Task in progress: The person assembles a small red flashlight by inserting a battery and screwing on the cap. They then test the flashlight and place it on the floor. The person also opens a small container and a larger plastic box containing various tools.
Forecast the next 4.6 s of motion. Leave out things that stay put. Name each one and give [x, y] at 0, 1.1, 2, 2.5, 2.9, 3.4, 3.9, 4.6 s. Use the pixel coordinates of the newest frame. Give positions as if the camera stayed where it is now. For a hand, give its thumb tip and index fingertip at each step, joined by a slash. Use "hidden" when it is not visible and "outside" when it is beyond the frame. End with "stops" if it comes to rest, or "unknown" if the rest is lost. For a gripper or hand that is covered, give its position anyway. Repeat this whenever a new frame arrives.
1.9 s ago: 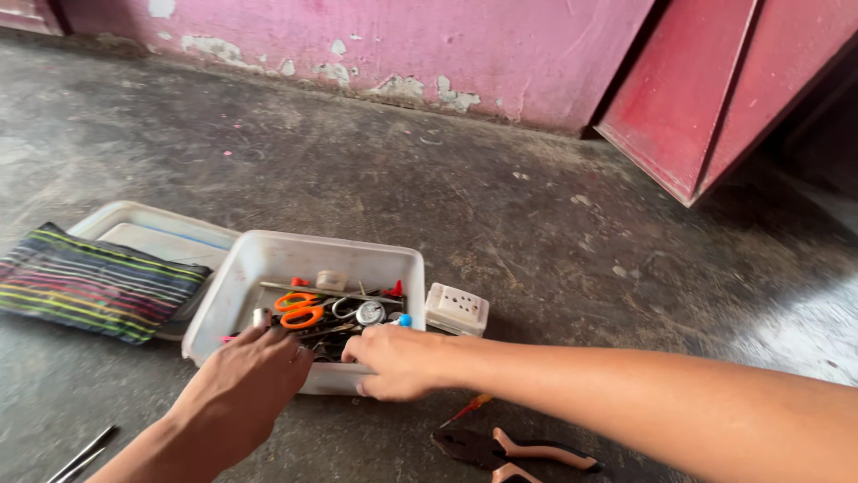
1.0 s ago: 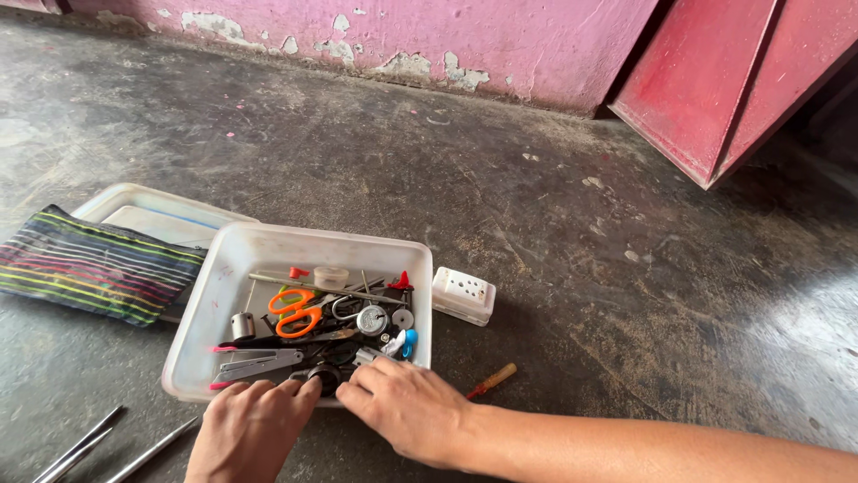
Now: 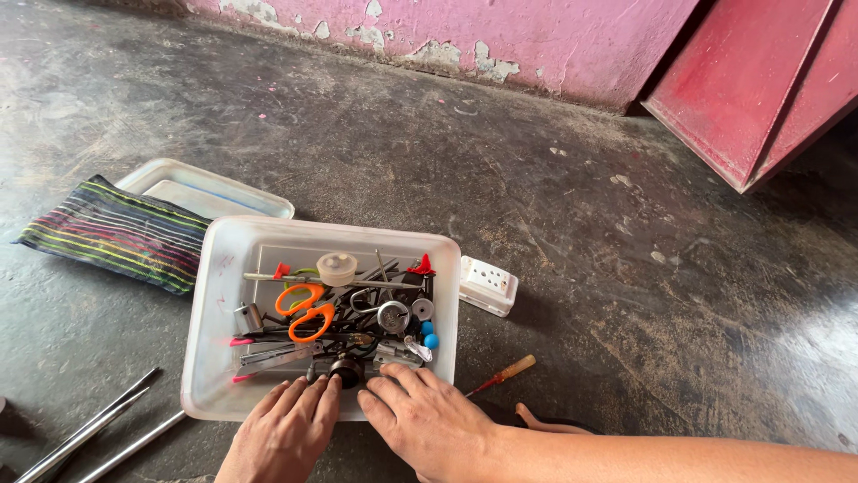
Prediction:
translucent white plastic tool box: [326, 318] [328, 291] [324, 291] [323, 293] [323, 295] [316, 298] stops
flat black knife-like tool: hidden hidden hidden [304, 314] [308, 303] [258, 336] [82, 394] [18, 482]
left hand: [321, 418]/[334, 372] [327, 363]/[341, 344] [322, 364]/[332, 351] [319, 373]/[330, 356] [319, 384]/[326, 359] [271, 322]/[298, 326] [89, 420]/[120, 415] outside/[2, 479]
right hand: [413, 445]/[369, 391] [391, 308]/[377, 282] [365, 336]/[358, 309] [361, 304]/[361, 297] [351, 287]/[356, 300] [310, 375]/[297, 391] [268, 438]/[258, 443] [247, 394]/[239, 401]

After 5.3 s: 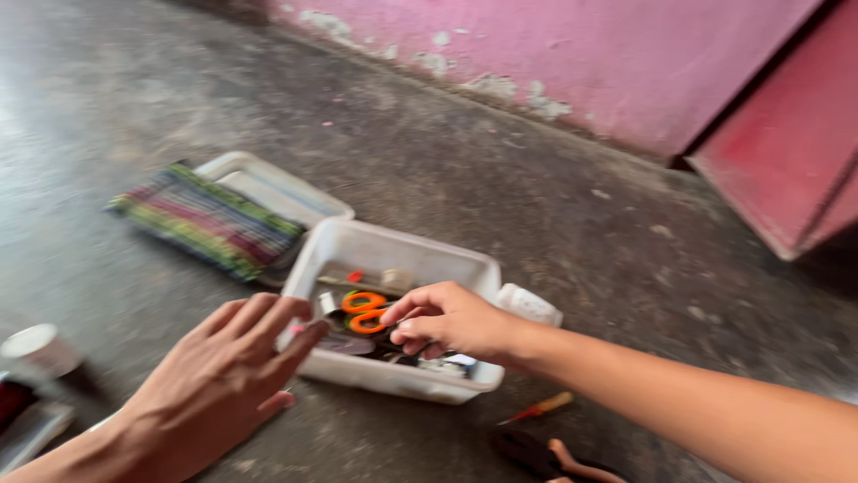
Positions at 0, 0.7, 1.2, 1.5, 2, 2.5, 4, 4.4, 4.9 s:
pointed steel rod: hidden hidden outside [182, 476] [108, 416] [82, 433] [134, 374] stops
round black and silver metal part: [424, 348] [424, 348] [424, 348] [424, 348] [424, 348] [424, 348] [424, 348] [424, 348] [400, 365]
left hand: [283, 403]/[316, 326] [374, 379]/[398, 338] outside/[261, 482] [225, 464]/[211, 452] [150, 346]/[122, 377] [151, 367]/[130, 357] [361, 400]/[370, 391] [361, 405]/[370, 396] [363, 395]/[369, 391]
right hand: [404, 329]/[389, 325] [433, 363]/[424, 366] [430, 359]/[421, 364] [429, 361]/[422, 365] [420, 362]/[421, 368] [420, 359]/[423, 366] [434, 378]/[412, 342] [412, 344]/[388, 307] [399, 386]/[393, 374]

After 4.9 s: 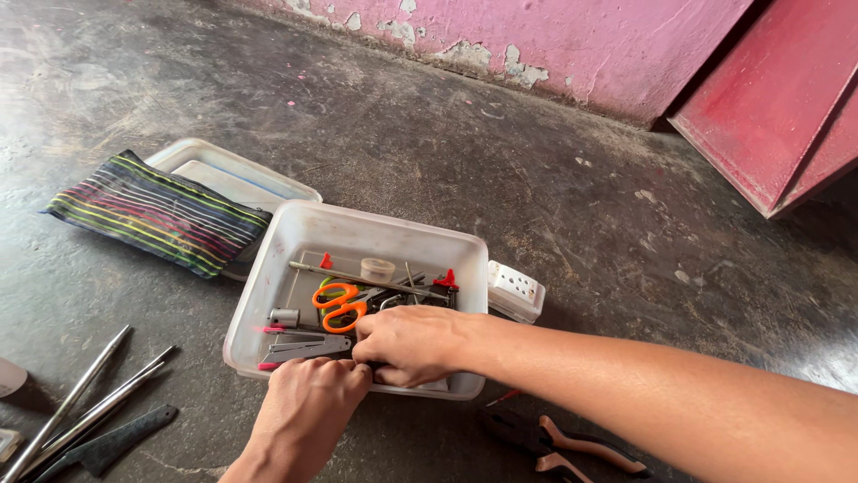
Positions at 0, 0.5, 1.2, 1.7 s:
round black and silver metal part: [374, 365] [386, 307] [181, 407] [118, 457]
left hand: [343, 391]/[349, 386] [355, 362]/[367, 332] [194, 439]/[192, 378] outside/[135, 437]
right hand: [381, 378]/[373, 366] [406, 302]/[382, 291] [270, 362]/[260, 331] [323, 336]/[308, 321]

